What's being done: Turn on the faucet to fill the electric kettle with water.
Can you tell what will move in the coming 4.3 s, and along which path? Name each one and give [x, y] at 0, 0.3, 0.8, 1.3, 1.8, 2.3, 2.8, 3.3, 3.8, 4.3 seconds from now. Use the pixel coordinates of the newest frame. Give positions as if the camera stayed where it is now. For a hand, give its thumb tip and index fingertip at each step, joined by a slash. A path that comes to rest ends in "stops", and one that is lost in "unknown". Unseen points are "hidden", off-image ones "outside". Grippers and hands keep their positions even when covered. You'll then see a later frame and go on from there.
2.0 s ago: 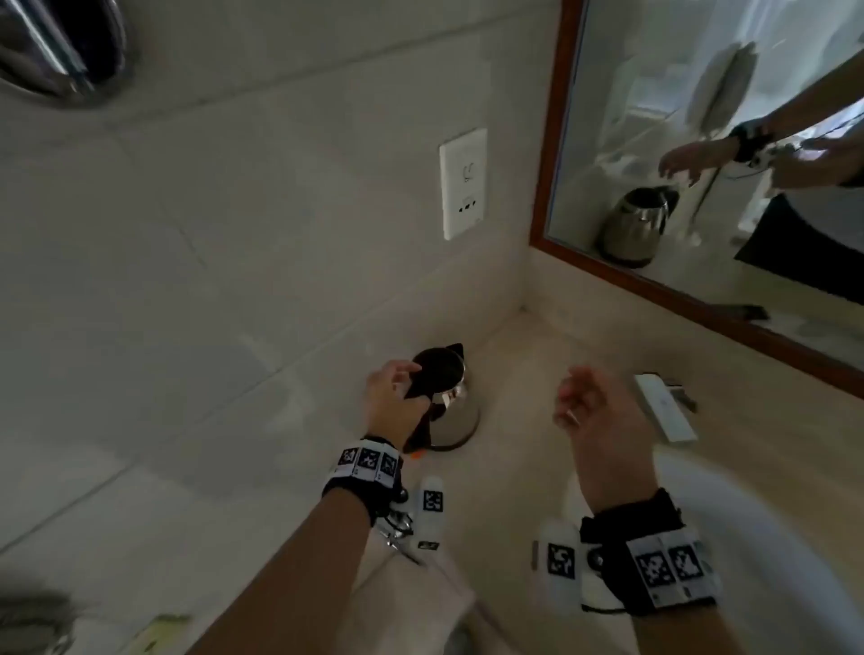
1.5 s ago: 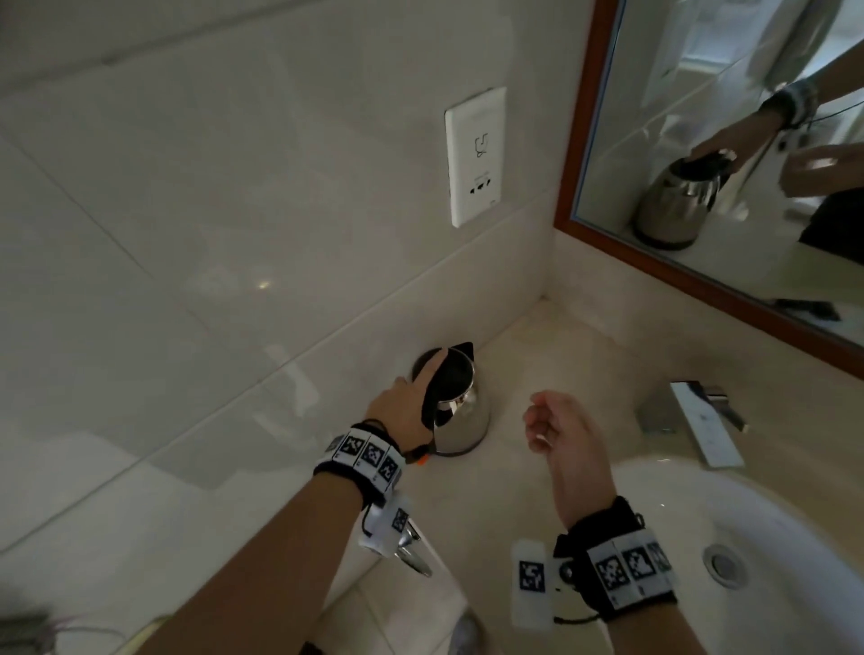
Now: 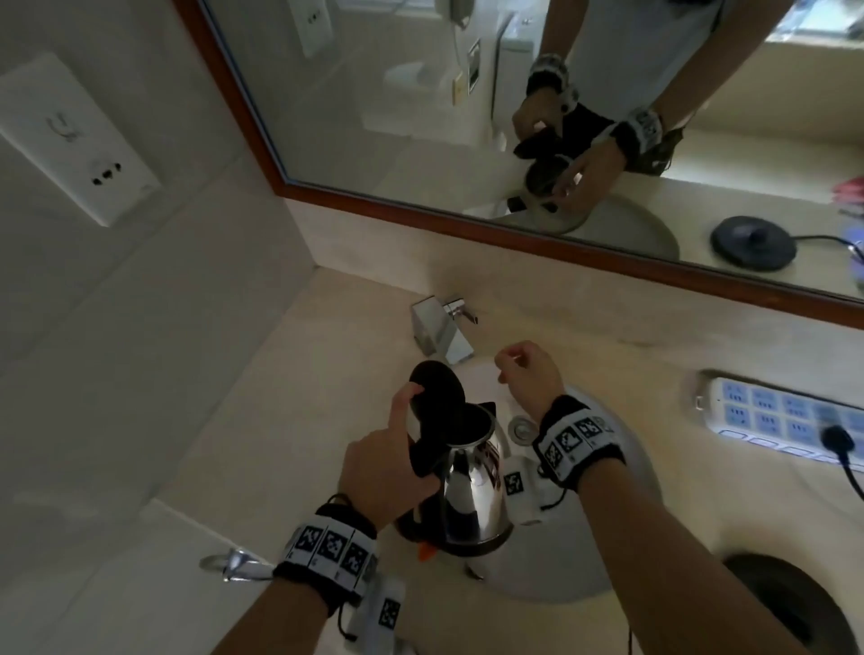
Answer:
steel electric kettle with black lid and handle: [463, 482] [479, 448] [479, 413] [473, 401] [475, 406] [482, 410] stops
left hand: [438, 465]/[415, 381] [450, 441]/[424, 366] [450, 409]/[421, 345] [445, 405]/[416, 343] [450, 410]/[420, 349] [458, 414]/[428, 352] [450, 412]/[420, 349] [455, 413]/[424, 349] [453, 415]/[424, 352] [454, 419]/[423, 356]
right hand: [501, 355]/[502, 360] [496, 344]/[498, 348] [474, 320]/[481, 323] [483, 311]/[482, 315] stops

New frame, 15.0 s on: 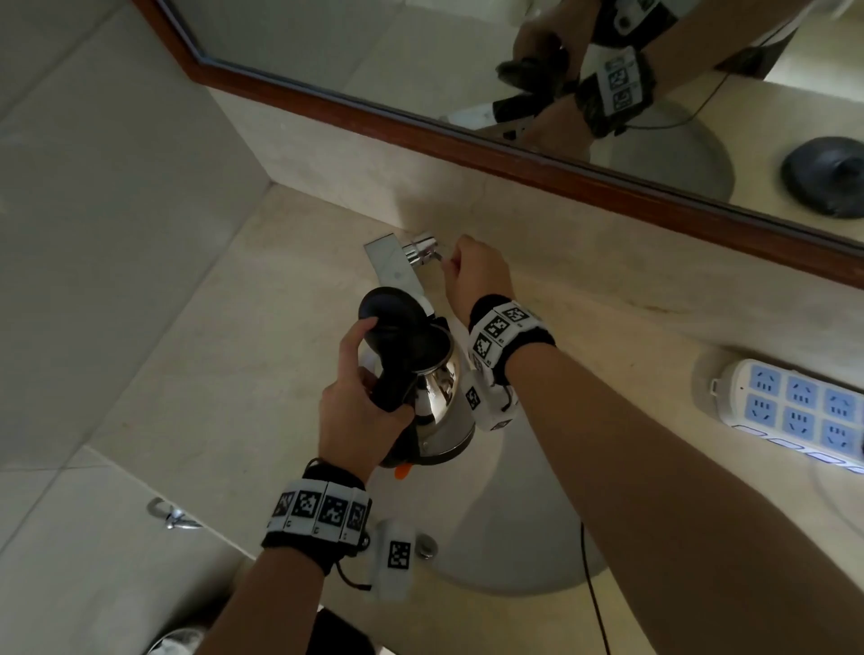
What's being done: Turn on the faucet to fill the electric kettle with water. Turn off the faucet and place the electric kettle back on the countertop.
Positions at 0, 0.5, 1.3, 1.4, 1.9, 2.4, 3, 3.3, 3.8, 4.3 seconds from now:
steel electric kettle with black lid and handle: [425, 392] [400, 415] [599, 531] [668, 576] outside outside outside outside stops
left hand: [405, 403]/[374, 321] [380, 441]/[329, 351] [593, 629]/[622, 558] outside/[724, 626] outside outside outside outside outside/[661, 646] outside
right hand: [448, 255]/[455, 260] [477, 294]/[469, 305] [745, 545]/[683, 538] [858, 641]/[771, 603] outside outside outside outside outside outside

